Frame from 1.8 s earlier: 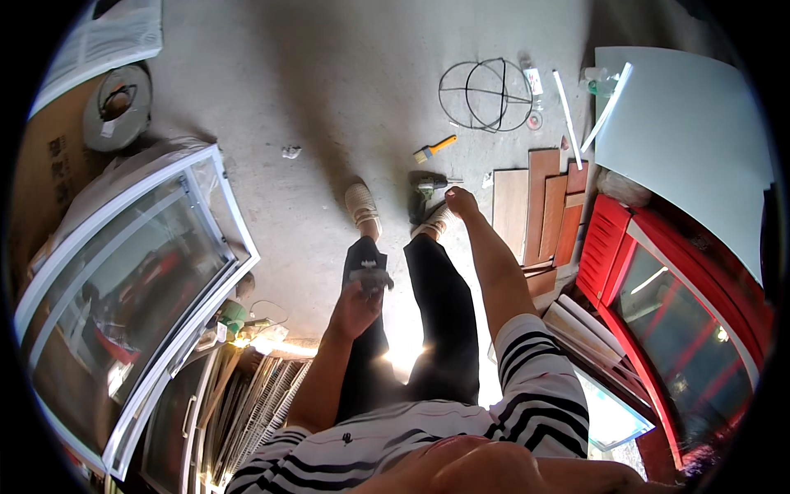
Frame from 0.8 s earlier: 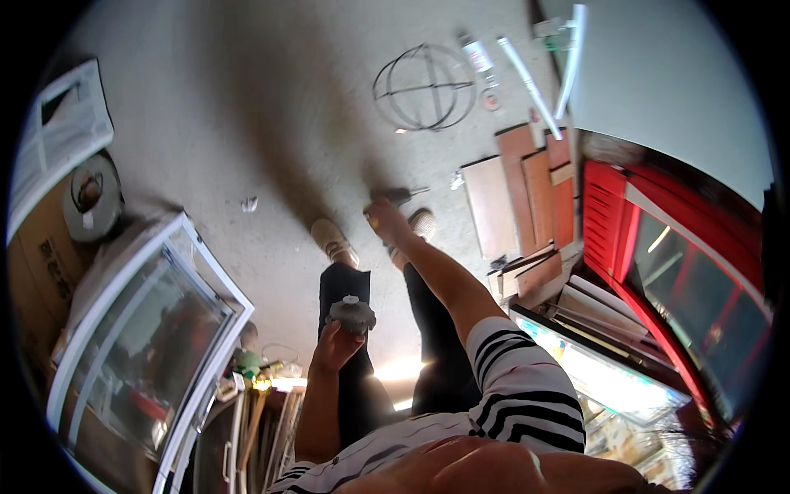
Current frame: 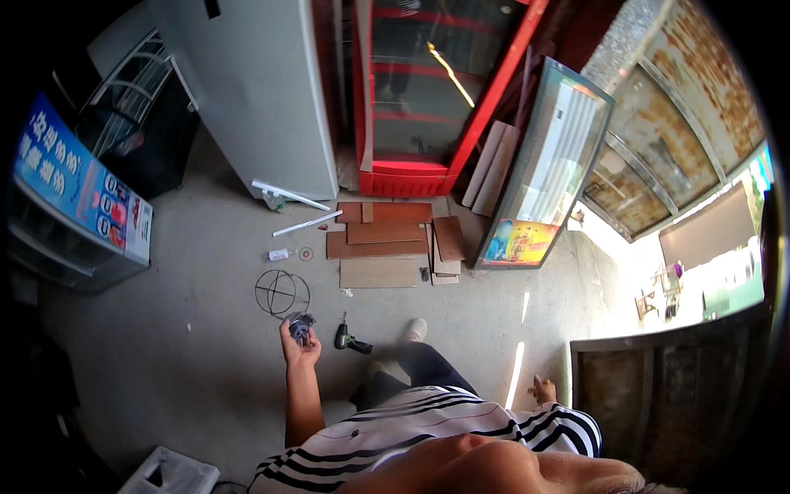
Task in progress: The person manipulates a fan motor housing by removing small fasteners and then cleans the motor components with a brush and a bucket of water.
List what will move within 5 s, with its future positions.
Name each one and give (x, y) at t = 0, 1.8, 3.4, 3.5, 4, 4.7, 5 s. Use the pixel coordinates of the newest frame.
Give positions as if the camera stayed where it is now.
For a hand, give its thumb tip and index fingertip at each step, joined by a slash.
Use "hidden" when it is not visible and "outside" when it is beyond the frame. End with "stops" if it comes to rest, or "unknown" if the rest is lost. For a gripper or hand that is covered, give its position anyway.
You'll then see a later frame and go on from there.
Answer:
gray metal fan motor housing: (300, 327) (667, 233) (719, 308) (722, 317) (724, 335) (726, 340) (728, 348)
yellow-handled paintbrush: (535, 389) (627, 332) (688, 368) (679, 376) (691, 379) (702, 382) (701, 393)
left hand: (290, 318)/(306, 325) (669, 223)/(663, 233) (721, 308)/(718, 306) (723, 316)/(721, 315) (726, 334)/(724, 334) (728, 337)/(725, 340) (730, 346)/(727, 348)
right hand: (539, 379)/(541, 383) (635, 325)/(633, 327) (693, 361)/(690, 365) (687, 369)/(684, 372) (663, 386)/(659, 387) (706, 377)/(704, 380) (689, 397)/(687, 398)

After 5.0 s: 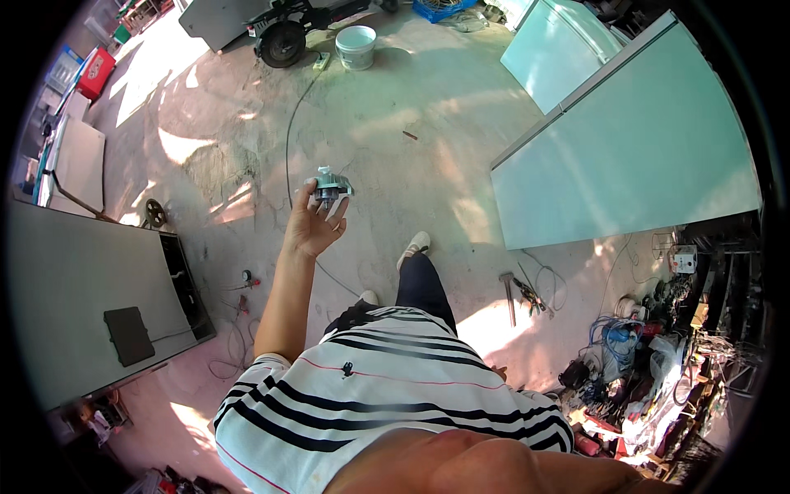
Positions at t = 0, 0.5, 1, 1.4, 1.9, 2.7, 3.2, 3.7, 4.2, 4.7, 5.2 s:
gray metal fan motor housing: (330, 186) (397, 40) (355, 17) outside (374, 19) (378, 53) (380, 55) (378, 61) (384, 57) (389, 54) (382, 56)
yellow-handled paintbrush: (489, 221) (520, 135) (456, 18) (446, 3) (366, 1) (348, 58) (351, 55) (367, 42) (368, 45) (372, 46) (352, 40)
left hand: (311, 182)/(328, 191) (384, 29)/(392, 46) (347, 10)/(353, 24) outside/(338, 4) (369, 18)/(373, 24) (375, 53)/(372, 57) (382, 49)/(373, 60) (384, 53)/(371, 66) (387, 52)/(376, 61) (390, 50)/(380, 57) (385, 52)/(374, 61)
right hand: (491, 356)/(489, 362) (515, 125)/(515, 135) (451, 14)/(452, 16) outside/(444, 2) (363, 2)/(363, 6) (353, 60)/(351, 63) (353, 56)/(351, 58) (369, 42)/(365, 47) (370, 46)/(367, 49) (374, 46)/(372, 49) (351, 41)/(348, 45)

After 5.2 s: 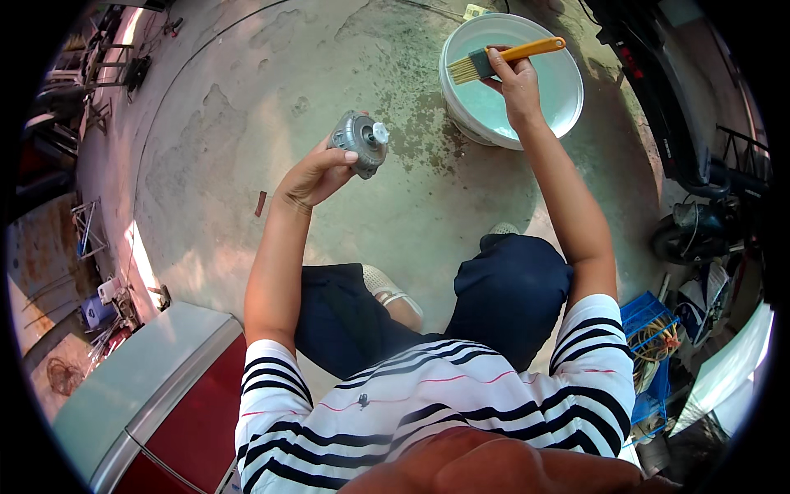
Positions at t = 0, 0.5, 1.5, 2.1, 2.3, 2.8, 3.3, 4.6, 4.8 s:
gray metal fan motor housing: (362, 143) (388, 131) (360, 112) (368, 116) (383, 113) (380, 118) (369, 120) (355, 122) (351, 120)
yellow-handled paintbrush: (505, 58) (500, 66) (425, 111) (513, 58) (507, 90) (439, 65) (423, 70) (423, 125) (435, 120)
left hand: (353, 154)/(369, 117) (393, 152)/(384, 105) (364, 132)/(358, 88) (371, 139)/(360, 89) (387, 140)/(375, 84) (376, 149)/(376, 87) (365, 149)/(366, 90) (345, 127)/(361, 109) (340, 126)/(359, 106)
right hand: (491, 50)/(485, 48) (487, 70)/(488, 67) (417, 119)/(404, 101) (502, 61)/(505, 53) (503, 98)/(507, 97) (423, 66)/(423, 68) (407, 74)/(409, 78) (414, 130)/(399, 123) (421, 131)/(407, 121)

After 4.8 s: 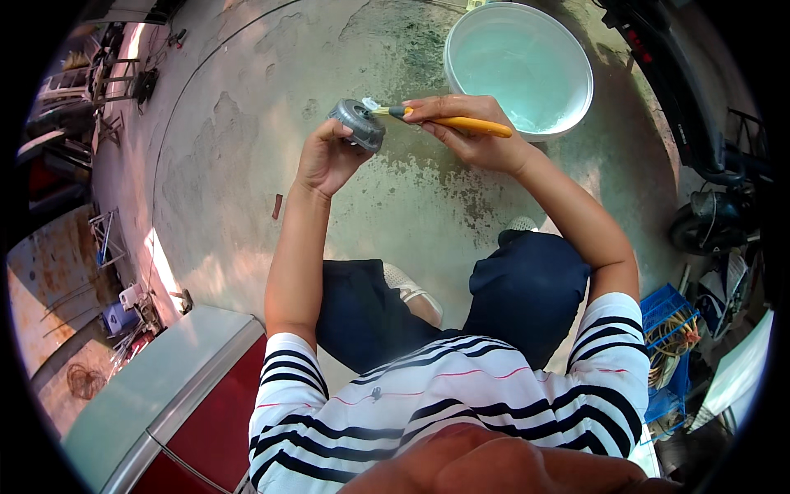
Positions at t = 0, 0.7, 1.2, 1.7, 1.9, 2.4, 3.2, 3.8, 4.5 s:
gray metal fan motor housing: (358, 125) (370, 119) (375, 118) (358, 121) (359, 122) (357, 116) (367, 113) (359, 113) (377, 125)
yellow-handled paintbrush: (441, 120) (520, 59) (456, 95) (436, 122) (429, 122) (491, 83) (449, 124) (450, 113) (503, 67)
left hand: (348, 132)/(365, 110) (367, 126)/(371, 105) (368, 105)/(375, 106) (336, 104)/(368, 106) (334, 105)/(369, 108) (327, 102)/(371, 98) (335, 99)/(380, 99) (326, 101)/(374, 96) (346, 114)/(388, 102)
right hand: (427, 132)/(413, 123) (508, 63)/(509, 59) (442, 96)/(427, 86) (432, 127)/(418, 116) (418, 130)/(401, 120) (476, 80)/(468, 70) (437, 131)/(425, 119) (440, 116)/(430, 104) (491, 66)/(484, 63)

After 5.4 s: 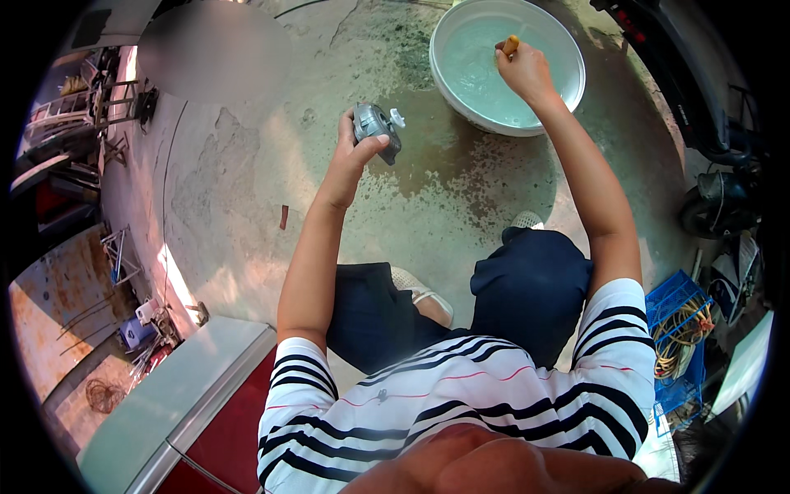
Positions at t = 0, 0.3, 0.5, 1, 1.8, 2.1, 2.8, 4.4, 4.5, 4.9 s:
gray metal fan motor housing: (377, 131) (366, 126) (371, 123) (357, 121) (346, 123) (364, 120) (387, 135) (373, 145) (377, 138) (368, 140)
yellow-handled paintbrush: (509, 49) (492, 55) (445, 80) (428, 118) (481, 44) (490, 71) (423, 85) (453, 74) (427, 125) (425, 126)
left hand: (383, 137)/(370, 109) (389, 147)/(350, 99) (392, 144)/(355, 95) (385, 139)/(343, 92) (371, 133)/(328, 99) (390, 138)/(347, 91) (395, 158)/(384, 105) (353, 118)/(392, 142) (351, 114)/(396, 133) (343, 119)/(388, 127)
right hand: (494, 55)/(497, 52) (483, 55)/(481, 53) (430, 81)/(421, 75) (421, 121)/(412, 111) (470, 46)/(471, 40) (490, 74)/(493, 76) (417, 89)/(415, 89) (446, 78)/(441, 67) (420, 126)/(410, 115) (422, 133)/(409, 121)

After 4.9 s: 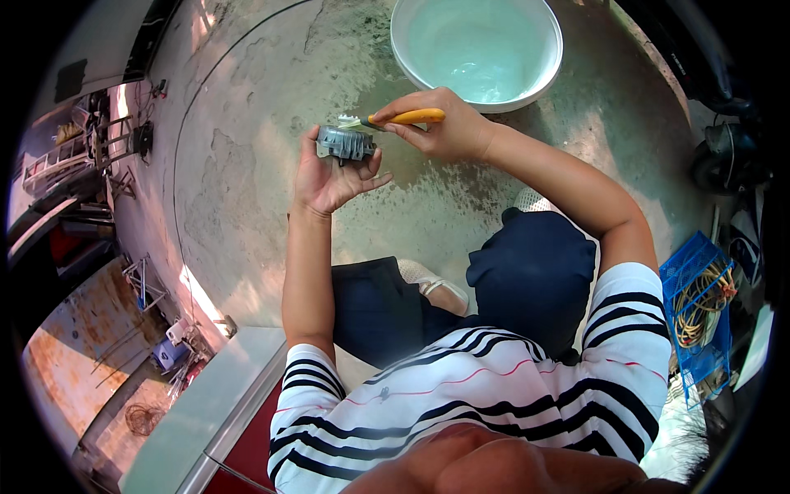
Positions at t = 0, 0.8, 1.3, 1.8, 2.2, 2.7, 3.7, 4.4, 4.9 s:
yellow-handled paintbrush: (393, 120) (470, 36) (402, 48) (387, 62) (381, 81) (462, 45) (403, 68) (394, 82) (457, 16)
left hand: (316, 126)/(363, 125) (369, 155)/(321, 108) (372, 152)/(331, 104) (369, 158)/(350, 118) (364, 155)/(363, 130) (368, 153)/(351, 132) (372, 155)/(328, 113) unknown
right hand: (391, 128)/(376, 118) (462, 41)/(465, 43) (392, 50)/(388, 49) (380, 74)/(382, 71) (374, 94)/(376, 93) (463, 48)/(468, 47) (393, 67)/(396, 66) (384, 89)/(391, 86) (455, 0)/(464, 7)

